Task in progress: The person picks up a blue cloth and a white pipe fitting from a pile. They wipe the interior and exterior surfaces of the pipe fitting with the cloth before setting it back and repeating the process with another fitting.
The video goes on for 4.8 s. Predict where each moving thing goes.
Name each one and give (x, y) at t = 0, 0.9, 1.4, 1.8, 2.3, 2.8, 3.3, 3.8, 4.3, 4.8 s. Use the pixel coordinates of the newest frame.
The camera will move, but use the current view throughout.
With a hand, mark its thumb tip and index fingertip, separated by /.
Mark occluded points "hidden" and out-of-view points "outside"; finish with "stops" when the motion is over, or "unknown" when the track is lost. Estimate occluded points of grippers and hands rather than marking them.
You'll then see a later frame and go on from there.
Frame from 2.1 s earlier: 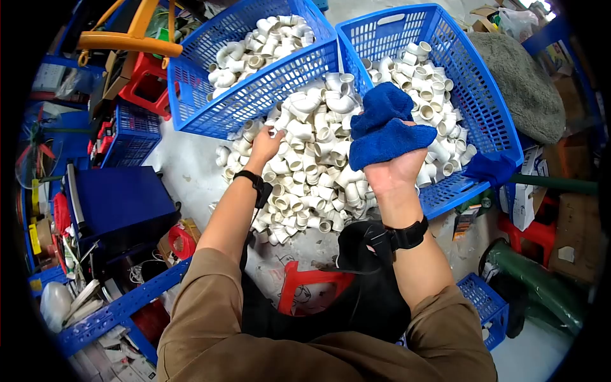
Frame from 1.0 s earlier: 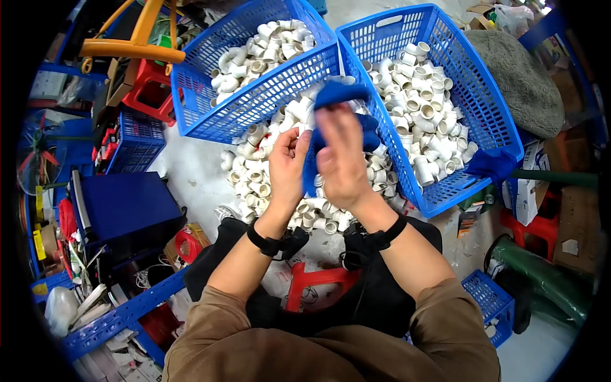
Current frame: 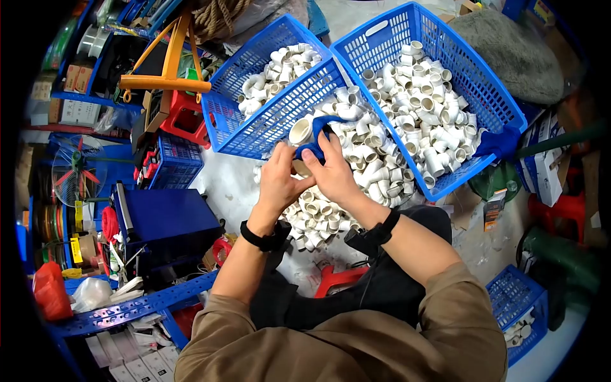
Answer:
blue cloth: (319, 136) (313, 141) (311, 146) (316, 177) (313, 161) (323, 186) (323, 180) (329, 172) (322, 177) (316, 162)
white curved elbow pipe fitting: (304, 137) (282, 136) (297, 164) (293, 163) (293, 149) (301, 185) hidden hidden hidden hidden
left hand: (315, 167)/(299, 149) (271, 135)/(268, 121) (293, 167)/(299, 144) (279, 163)/(280, 144) (289, 148)/(279, 142) (290, 179)/(302, 185) (246, 127)/(254, 130) (286, 183)/(281, 182) (286, 179)/(278, 188) (278, 178)/(270, 181)
right hand: (303, 152)/(314, 125) (307, 160)/(297, 137) (291, 179)/(301, 141) (314, 133)/(291, 148) (300, 147)/(312, 166) (316, 188)/(325, 182) (317, 183)/(326, 179) (324, 176)/(332, 172) (318, 181)/(326, 174) (308, 169)/(322, 154)

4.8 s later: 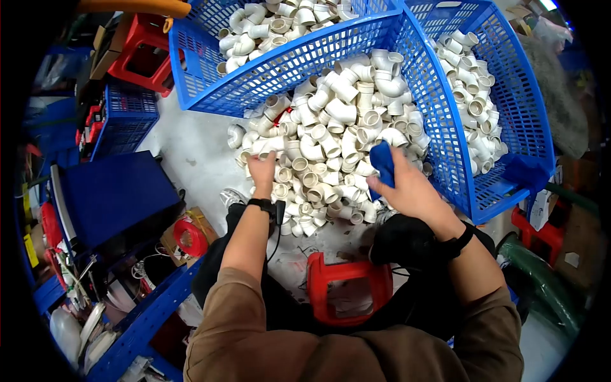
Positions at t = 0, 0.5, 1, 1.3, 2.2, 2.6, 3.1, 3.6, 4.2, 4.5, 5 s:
blue cloth: (382, 166) (385, 187) (467, 222) (473, 248) (499, 216) (459, 258) (440, 244) (484, 199) (466, 198) (471, 213) (495, 195)
white tee pipe fitting: (268, 146) (362, 197) (381, 208) (396, 233) (418, 223) (446, 216) (436, 161) (438, 204) (418, 172) (421, 180) (415, 171)
left hand: (271, 150)/(258, 152) (384, 218)/(373, 184) (405, 241)/(416, 203) (428, 258)/(441, 229) (429, 252)/(452, 227) (463, 270)/(474, 238) (435, 212)/(454, 213) (444, 249)/(443, 229) (426, 218)/(433, 213) (441, 224)/(426, 211) (426, 210)/(424, 200)
right hand: (373, 177)/(388, 153) (396, 235)/(395, 178) (444, 264)/(448, 223) (459, 267)/(474, 244) (500, 236)/(508, 179) (487, 200)/(462, 210) (459, 204)/(430, 222) (507, 176)/(463, 191) (466, 205)/(478, 189) (468, 198)/(474, 174) (473, 200)/(522, 174)

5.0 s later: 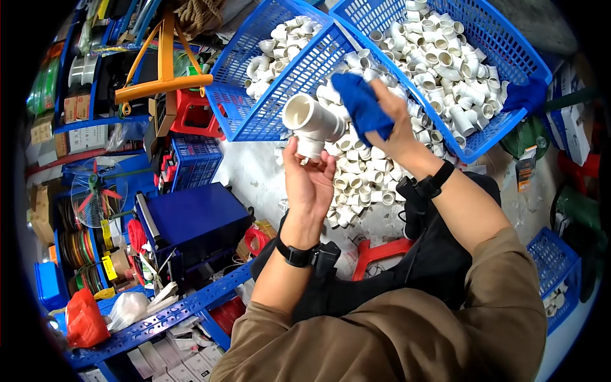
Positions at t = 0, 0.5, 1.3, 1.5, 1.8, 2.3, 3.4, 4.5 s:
blue cloth: (363, 107) (324, 135) (352, 153) (350, 153) (351, 150) (342, 128) (356, 162) (354, 158)
white tee pipe fitting: (313, 122) (307, 118) (314, 110) (321, 105) (329, 101) (313, 129) (319, 128) (326, 182)
left hand: (289, 134)/(313, 134) (318, 134)/(327, 121) (331, 134)/(305, 132) (336, 131)/(309, 125) (346, 144)/(307, 122) (298, 121)/(305, 114) (347, 149)/(283, 116) (330, 231)/(296, 134)
right hand: (357, 122)/(363, 79) (330, 145)/(323, 120) (331, 127)/(339, 128) (337, 119)/(335, 116) (338, 124)/(331, 102) (332, 147)/(335, 112) (351, 112)/(325, 124) (332, 158)/(329, 157)

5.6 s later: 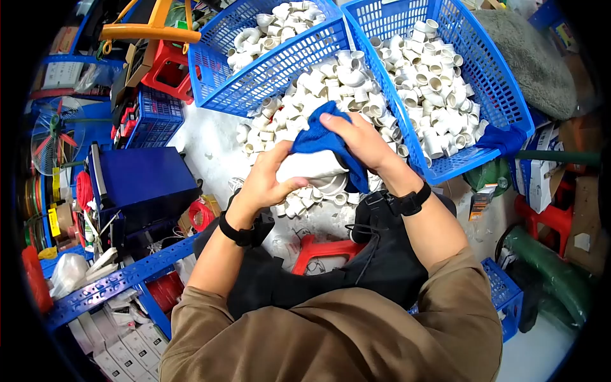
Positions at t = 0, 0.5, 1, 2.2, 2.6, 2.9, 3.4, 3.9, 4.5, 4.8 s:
blue cloth: (329, 140) (355, 169) (341, 134) (301, 116) (257, 120) (228, 146) (215, 168) (191, 168) (192, 174) (219, 165)
white tee pipe fitting: (313, 169) (316, 138) hidden hidden hidden hidden hidden hidden hidden hidden
left hand: (309, 180)/(300, 146) (259, 129)/(287, 118) (306, 115)/(322, 109) (267, 119)/(267, 124) (241, 129)/(234, 138) (210, 134)/(221, 132) (215, 155)/(213, 149) (178, 162)/(177, 162) (176, 151)/(188, 147) (199, 155)/(225, 155)
right hand: (324, 115)/(316, 132) (325, 123)/(312, 109) (356, 107)/(327, 108) (335, 94)/(327, 95) (288, 139)/(277, 129) (254, 167)/(244, 158) (223, 195)/(215, 193) (199, 160)/(208, 149) (191, 158)/(199, 163) (220, 141)/(222, 127)

